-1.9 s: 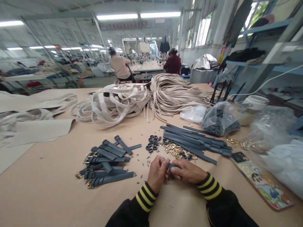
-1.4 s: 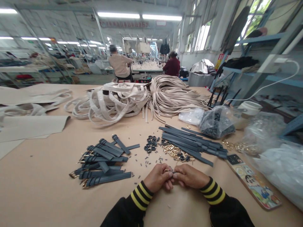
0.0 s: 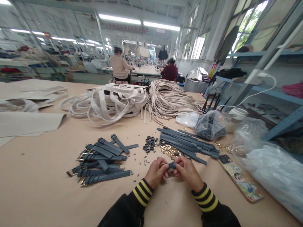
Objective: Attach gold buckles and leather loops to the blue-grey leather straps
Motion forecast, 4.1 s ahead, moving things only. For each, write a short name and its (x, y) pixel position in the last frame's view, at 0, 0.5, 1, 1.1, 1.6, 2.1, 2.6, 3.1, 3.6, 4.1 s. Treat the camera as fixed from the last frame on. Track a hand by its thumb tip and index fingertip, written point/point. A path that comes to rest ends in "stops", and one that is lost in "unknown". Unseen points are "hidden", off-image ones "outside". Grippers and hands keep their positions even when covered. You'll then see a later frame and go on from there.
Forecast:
blue-grey leather strap with gold buckle: (174, 166) (173, 165) (178, 160) (178, 161) (178, 165) (180, 162) (181, 165) (178, 176) stops
small blue-grey leather loop: (174, 166) (171, 165) (171, 164) (172, 164) (174, 169) (174, 168) (174, 167) (177, 175) stops
left hand: (170, 164)/(167, 167) (169, 163)/(167, 166) (169, 162)/(167, 165) (170, 163)/(168, 166) (172, 167)/(170, 171) (171, 164)/(170, 170) (172, 165)/(170, 169) (176, 173)/(173, 175) (176, 175)/(174, 176) (177, 177)/(174, 178)
right hand: (174, 164)/(175, 164) (172, 164)/(172, 165) (171, 166)/(171, 170) (170, 166)/(172, 169) (177, 168)/(177, 167) (170, 170)/(171, 171) (186, 164)/(183, 159) (181, 177)/(183, 184) (179, 176)/(184, 184) (178, 178)/(183, 186)

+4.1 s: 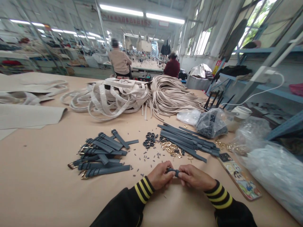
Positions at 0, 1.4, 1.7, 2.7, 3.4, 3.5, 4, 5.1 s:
blue-grey leather strap with gold buckle: (177, 173) (102, 141) (109, 140) stops
blue-grey leather strap: hidden (186, 151) (188, 151) (172, 162) (174, 164) (174, 164) (173, 162) (175, 166)
small blue-grey leather loop: hidden hidden hidden (161, 154) (161, 155) (161, 155) (162, 156) (168, 160)
left hand: (176, 173)/(173, 174) (100, 141)/(100, 142) (130, 146)/(131, 144) (164, 151)/(166, 160) (164, 151)/(164, 155) (163, 151)/(163, 155) (163, 151)/(162, 155) (169, 160)/(171, 162)
right hand: (177, 174)/(181, 182) (188, 153)/(187, 151) (188, 152)/(189, 152) (168, 160)/(168, 163) (169, 160)/(168, 164) (170, 159)/(168, 164) (170, 160)/(169, 164) (168, 161)/(169, 162)

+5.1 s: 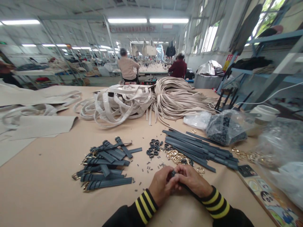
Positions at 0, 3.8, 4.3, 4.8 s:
blue-grey leather strap: (182, 182) (172, 173) stops
small blue-grey leather loop: (173, 173) (171, 172) (168, 168) (169, 171)
left hand: (175, 174)/(177, 176) (170, 170)/(171, 168) (174, 171)/(175, 169) (166, 165)/(167, 169)

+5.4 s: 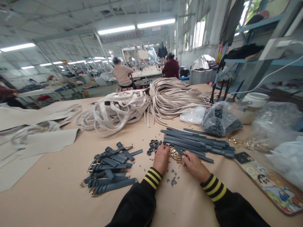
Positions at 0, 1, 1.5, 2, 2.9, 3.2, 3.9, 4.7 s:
blue-grey leather strap: (183, 156) (182, 163) (184, 160) (184, 163) (183, 161) (179, 160) (177, 169) (171, 162)
gold buckle: (168, 149) (173, 166) (176, 162) (176, 167) (175, 164) (171, 164) (166, 160) (173, 170)
left hand: (170, 152)/(171, 154) (174, 162)/(173, 165) (175, 163)/(175, 163) (176, 165)/(174, 167) (174, 165)/(178, 164) (171, 163)/(172, 163) (166, 158)/(165, 159) (174, 165)/(175, 163)
right hand: (183, 156)/(184, 162) (175, 164)/(178, 168) (178, 161)/(178, 163) (176, 164)/(172, 164) (178, 163)/(174, 161) (178, 161)/(176, 160) (178, 169)/(176, 172) (174, 166)/(174, 168)

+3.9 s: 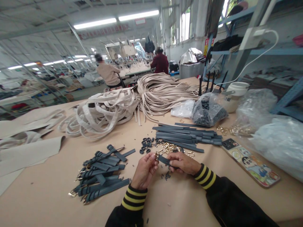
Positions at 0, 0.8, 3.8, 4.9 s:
blue-grey leather strap: (169, 163) (162, 158) (166, 168) (167, 164)
gold buckle: (157, 157) (165, 165) hidden hidden
left hand: (157, 155)/(156, 156) (165, 161)/(167, 158) (164, 162)/(164, 165) (165, 161)/(165, 161)
right hand: (169, 163)/(168, 167) (166, 161)/(166, 163) (168, 170)/(169, 174) (169, 166)/(171, 170)

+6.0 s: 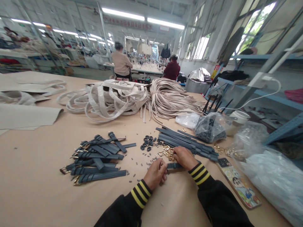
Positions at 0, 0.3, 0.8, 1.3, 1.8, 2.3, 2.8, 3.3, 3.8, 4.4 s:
small blue-grey leather loop: (174, 154) (177, 160) (174, 163) (174, 165) (171, 165) (173, 166) (171, 166) (169, 166) (176, 168) (174, 172)
left hand: (168, 164)/(166, 168) (168, 162)/(165, 165) (167, 161)/(166, 165) (168, 162)/(166, 167) (169, 163)/(168, 168) (170, 163)/(167, 167) (169, 162)/(167, 169) (172, 167)/(171, 170) (170, 162)/(166, 167) (173, 168)/(170, 172)
right hand: (175, 154)/(174, 155) (177, 158)/(177, 157) (174, 165)/(173, 164) (172, 165)/(177, 168) (171, 165)/(176, 167) (174, 166)/(175, 166) (171, 166)/(171, 165) (169, 168)/(172, 170) (182, 164)/(181, 165) (176, 172)/(180, 183)

